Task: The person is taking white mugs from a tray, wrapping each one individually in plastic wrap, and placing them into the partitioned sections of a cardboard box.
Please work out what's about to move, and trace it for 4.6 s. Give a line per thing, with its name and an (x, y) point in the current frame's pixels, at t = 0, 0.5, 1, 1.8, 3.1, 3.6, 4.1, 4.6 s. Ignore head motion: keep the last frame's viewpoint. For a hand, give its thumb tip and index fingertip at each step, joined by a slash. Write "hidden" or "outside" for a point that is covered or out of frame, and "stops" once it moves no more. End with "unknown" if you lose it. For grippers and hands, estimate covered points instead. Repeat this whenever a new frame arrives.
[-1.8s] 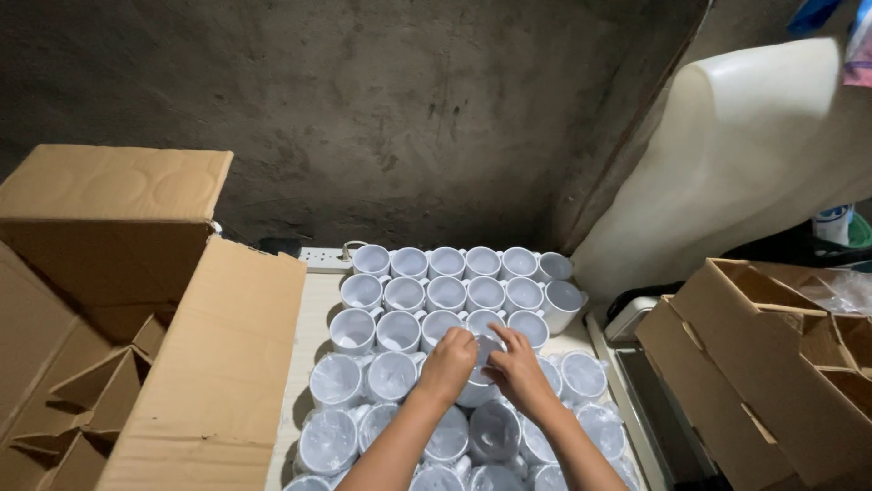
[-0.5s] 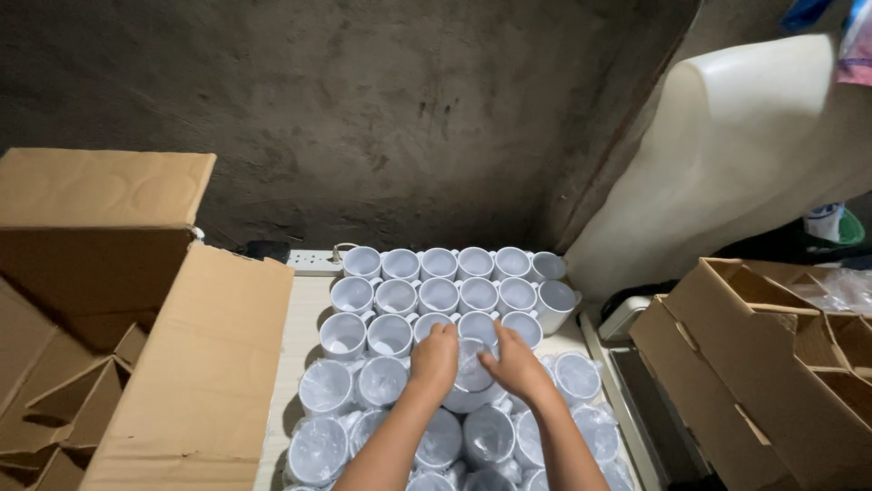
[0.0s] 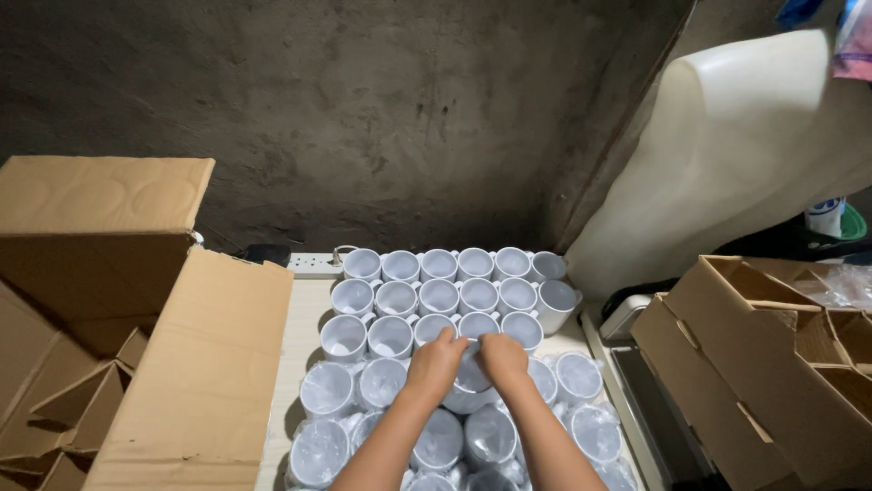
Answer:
white mug in plastic wrap: (471, 375) (515, 341) (584, 319) (574, 331) (564, 328) (566, 339) stops
left hand: (457, 352)/(464, 345) (514, 349)/(502, 341) (584, 346)/(581, 337) (572, 353)/(565, 343) (560, 353)/(558, 349) (556, 353)/(553, 335) (514, 386)/(517, 363) (815, 306)/(824, 275)
right hand: (482, 353)/(482, 345) (518, 329)/(522, 318) (605, 304)/(599, 301) (575, 315)/(570, 313) (569, 342)/(570, 320) (562, 345)/(560, 344) (529, 366)/(527, 352) outside

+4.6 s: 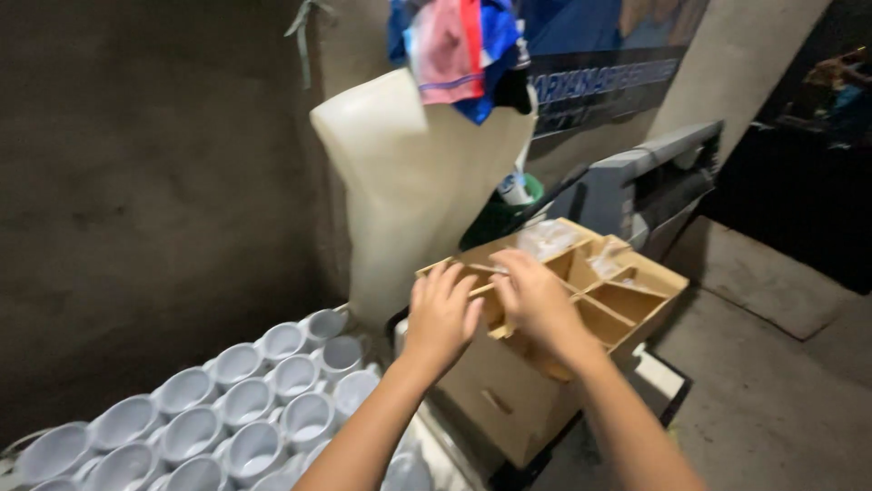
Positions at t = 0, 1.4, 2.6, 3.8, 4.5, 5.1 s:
clear plastic bag: (545, 241) (529, 243) (257, 481) outside (226, 490) outside
left hand: (477, 304)/(471, 277) (531, 244)/(541, 233) outside outside outside outside
right hand: (498, 276)/(496, 259) (535, 277)/(539, 260) (267, 476)/(262, 467) outside outside outside

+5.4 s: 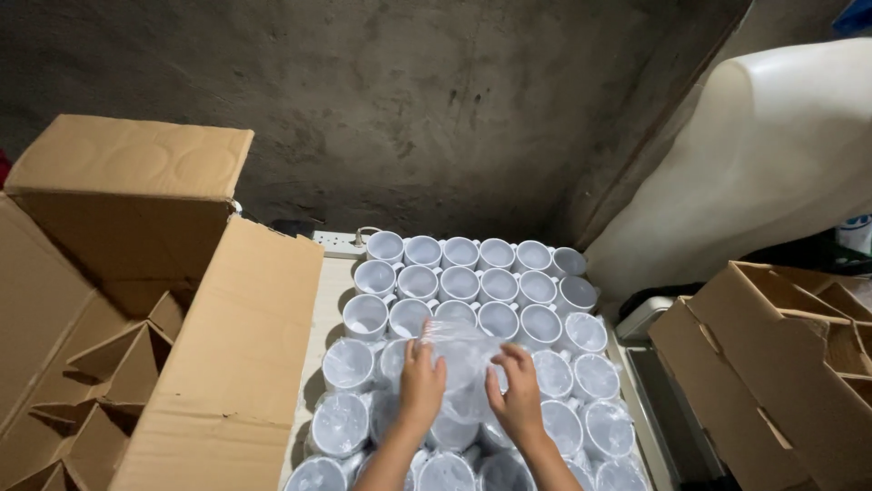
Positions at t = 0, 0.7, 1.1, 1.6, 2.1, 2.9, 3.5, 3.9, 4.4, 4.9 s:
white mug: (540, 326) (540, 326) (540, 326) (540, 326) (540, 320) (567, 303) (530, 365) (516, 352) (496, 350) (495, 356)
clear plastic bag: (461, 360) (487, 341) (490, 344) (504, 352) (515, 360) (526, 363) (532, 389) (506, 382) (495, 370) (501, 367)
left hand: (441, 358)/(429, 340) (444, 353)/(448, 315) (444, 356)/(442, 325) (471, 364)/(462, 337) (477, 363)/(469, 336) (486, 365)/(478, 332) (490, 376)/(481, 325) (483, 389)/(482, 338) (473, 373)/(464, 327) (488, 358)/(462, 326)
right hand: (490, 371)/(494, 361) (532, 349)/(528, 326) (565, 316)/(550, 316) (540, 333)/(548, 301) (522, 337)/(545, 302) (591, 297)/(608, 273) (556, 334)/(552, 326) (513, 346)/(553, 308) (477, 356)/(512, 311) (503, 341)/(518, 316)

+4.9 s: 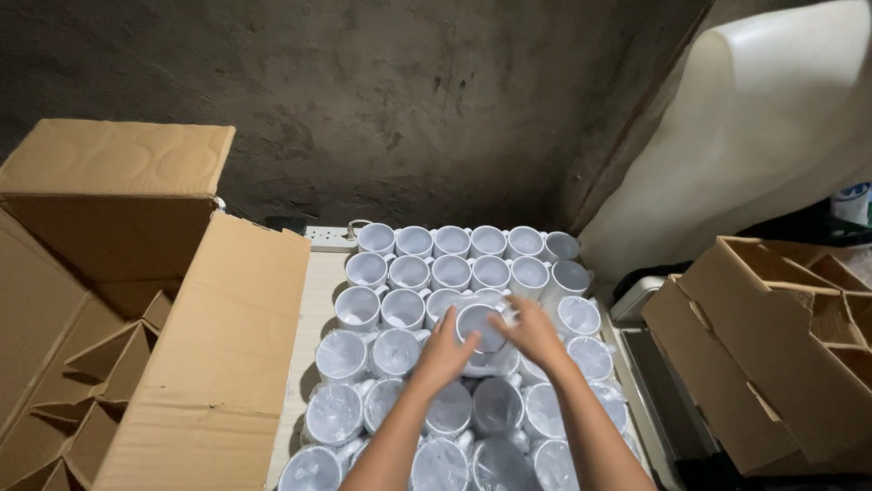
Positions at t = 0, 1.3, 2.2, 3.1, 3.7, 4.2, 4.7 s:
clear plastic bag: (488, 346) (510, 332) (488, 320) stops
left hand: (475, 338)/(449, 308) (488, 359)/(489, 305) (446, 299)/(443, 309) (489, 289)/(488, 296) (487, 293)/(491, 286) (487, 359)/(475, 336) (483, 358)/(480, 333)
right hand: (489, 321)/(505, 296) (548, 311)/(537, 306) (516, 337)/(511, 313) (468, 343)/(485, 294) (462, 344)/(482, 297) (494, 311)/(490, 307) (486, 334)/(488, 335)

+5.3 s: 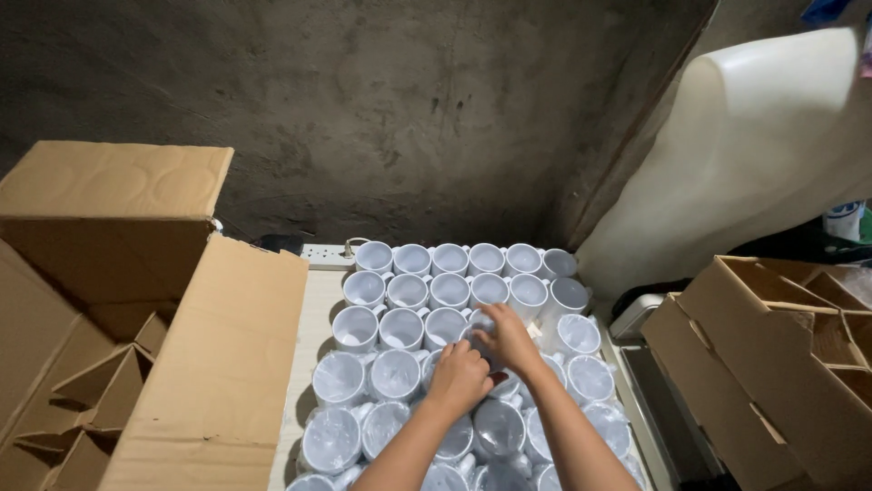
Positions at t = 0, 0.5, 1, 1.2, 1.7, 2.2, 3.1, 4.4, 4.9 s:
white mug: (486, 355) (481, 350) (480, 348) (483, 348) (480, 348) (482, 340) (536, 316) (540, 324) (534, 328)
clear plastic bag: (485, 348) (481, 345) (481, 344) (483, 344) (482, 345) (482, 339) (536, 316) (540, 324) (534, 328)
left hand: (492, 380)/(481, 375) (496, 375)/(485, 354) (493, 364)/(483, 365) (496, 358)/(483, 365) (468, 330)/(474, 313) (467, 318)/(465, 310) (515, 305)/(515, 291) (522, 321)/(520, 312) (521, 321)/(516, 307)
right hand: (476, 333)/(476, 308) (495, 344)/(487, 334) (503, 358)/(488, 333) (514, 374)/(505, 350) (498, 360)/(499, 356) (486, 329)/(489, 305) (534, 293)/(527, 286) (533, 310)/(532, 310) (531, 313)/(532, 308)

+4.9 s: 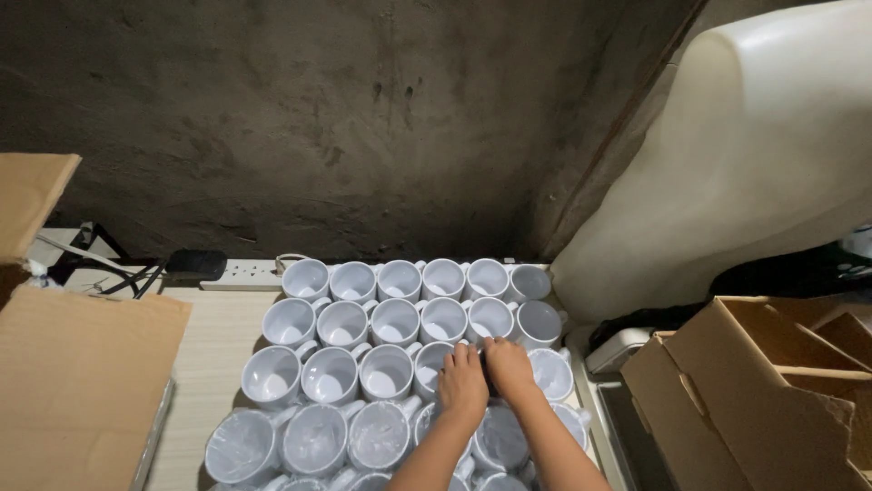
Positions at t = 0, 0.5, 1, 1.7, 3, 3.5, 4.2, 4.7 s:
white mug: (435, 368) (435, 368) (438, 369) (417, 377) (427, 387) (422, 377) stops
left hand: (476, 367)/(472, 348) (439, 426)/(438, 410) (413, 448)/(412, 418) (424, 429)/(376, 368) (478, 420)/(450, 352) outside outside outside
right hand: (490, 355)/(492, 348) (427, 377)/(445, 338) (420, 393)/(438, 342) (389, 404)/(420, 329) (506, 366)/(539, 313) outside outside outside

